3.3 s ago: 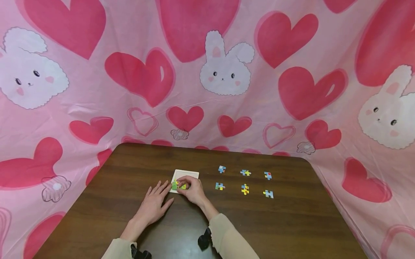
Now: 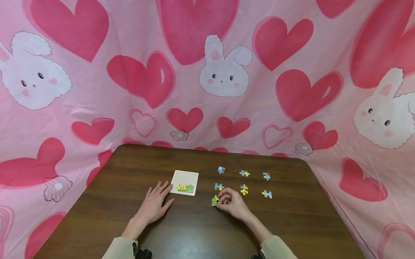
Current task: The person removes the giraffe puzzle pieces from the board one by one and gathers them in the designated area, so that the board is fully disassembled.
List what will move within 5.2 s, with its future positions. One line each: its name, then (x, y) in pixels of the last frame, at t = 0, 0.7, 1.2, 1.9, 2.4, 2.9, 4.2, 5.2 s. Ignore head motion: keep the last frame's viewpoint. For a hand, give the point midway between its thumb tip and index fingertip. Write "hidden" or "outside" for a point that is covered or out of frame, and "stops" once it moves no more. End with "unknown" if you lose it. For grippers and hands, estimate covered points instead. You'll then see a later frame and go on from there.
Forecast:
right hand: (217, 204) (219, 208) (217, 209) (196, 195) (183, 191) (181, 192) (180, 194) (185, 190)

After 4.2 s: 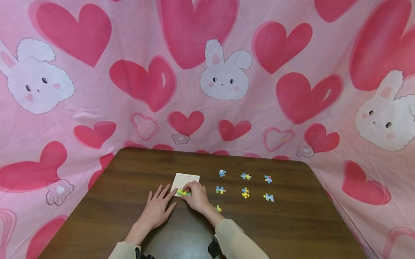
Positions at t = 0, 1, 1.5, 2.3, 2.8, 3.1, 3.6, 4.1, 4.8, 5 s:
yellow and green edge puzzle piece: (183, 193) (189, 188) (190, 191) (189, 192) (189, 193) (191, 192) (209, 195) (232, 204) (244, 216) (244, 217)
right hand: (181, 197) (186, 193) (189, 193) (190, 195) (189, 197) (191, 196) (210, 200) (234, 210) (246, 222) (246, 223)

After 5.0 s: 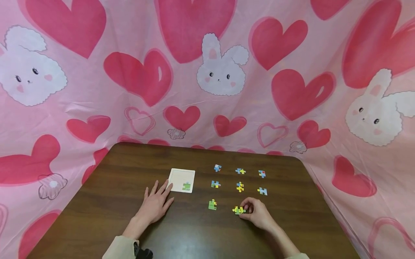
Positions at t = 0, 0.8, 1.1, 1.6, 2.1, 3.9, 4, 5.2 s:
right hand: (241, 216) (212, 195) (199, 192) (186, 189) stops

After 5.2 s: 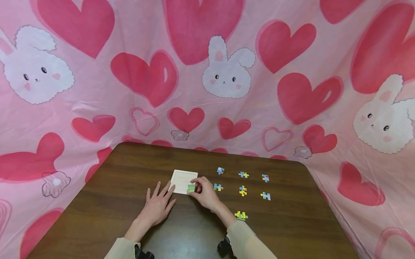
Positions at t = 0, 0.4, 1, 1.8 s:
green and blue corner puzzle piece: (191, 188) (203, 193) (234, 205) hidden
right hand: (189, 191) (201, 196) (232, 208) unknown

